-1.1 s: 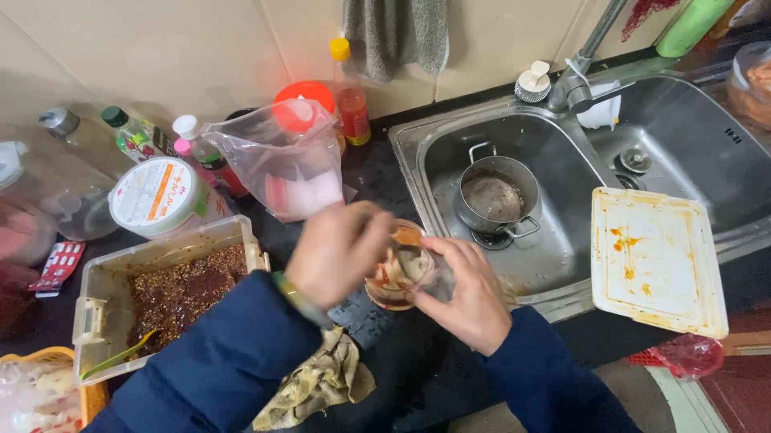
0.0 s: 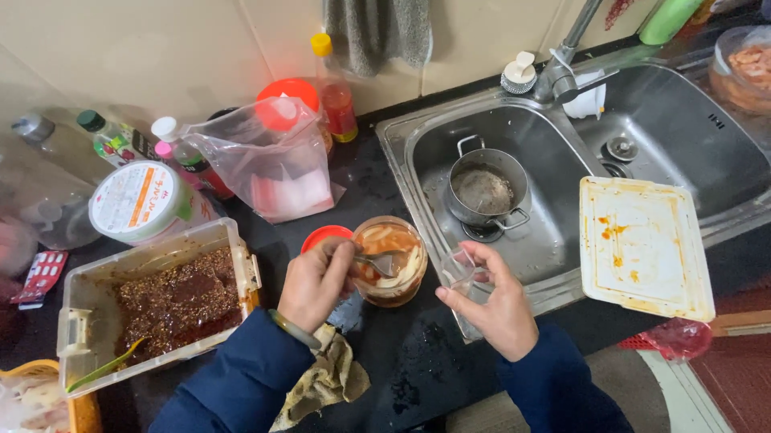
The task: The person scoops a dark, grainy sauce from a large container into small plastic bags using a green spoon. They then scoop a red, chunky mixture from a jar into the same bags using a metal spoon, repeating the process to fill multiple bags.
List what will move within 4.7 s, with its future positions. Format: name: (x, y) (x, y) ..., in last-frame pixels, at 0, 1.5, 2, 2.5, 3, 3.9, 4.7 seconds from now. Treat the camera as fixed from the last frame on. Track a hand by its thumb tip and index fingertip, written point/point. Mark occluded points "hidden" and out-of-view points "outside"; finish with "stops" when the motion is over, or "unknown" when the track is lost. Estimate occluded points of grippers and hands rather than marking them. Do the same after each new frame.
metal spoon: (371, 260) (375, 267) (348, 256) (380, 251) (435, 242) (366, 253) (373, 252)
small clear zip bag: (458, 274) (449, 285) (445, 285) (415, 285) (433, 286) (483, 305) (457, 306)
left hand: (348, 244)/(362, 257) (349, 263)/(366, 264) (306, 234)/(325, 248) (416, 216)/(396, 236) (431, 208)/(411, 233) (346, 233)/(357, 248) (344, 236)/(362, 248)
right hand: (443, 293)/(461, 246) (433, 303)/(448, 254) (427, 304)/(440, 256) (380, 301)/(405, 257) (418, 297)/(423, 241) (506, 304)/(478, 252) (466, 313)/(449, 261)

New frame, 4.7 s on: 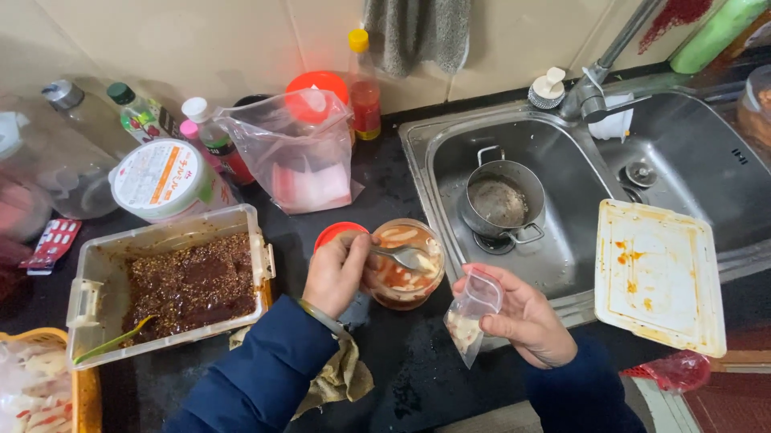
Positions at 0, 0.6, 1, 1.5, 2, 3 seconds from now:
metal spoon: (390, 253) (399, 267) (372, 243) (448, 270) (383, 253) (383, 253)
small clear zip bag: (472, 316) (478, 311) (462, 294) (459, 286) (451, 327) (321, 377)
green plastic spoon: (116, 342) (116, 342) (116, 342) (116, 342) (116, 342) (109, 310)
left hand: (364, 235)/(380, 248) (380, 259)/(390, 258) (329, 234)/(348, 243) (426, 307)/(435, 290) (346, 252)/(331, 226) (108, 321)/(121, 313)
right hand: (482, 324)/(467, 270) (466, 316)/(470, 266) (440, 309)/(458, 259) (437, 307)/(468, 255) (448, 346)/(447, 290) (311, 405)/(316, 341)

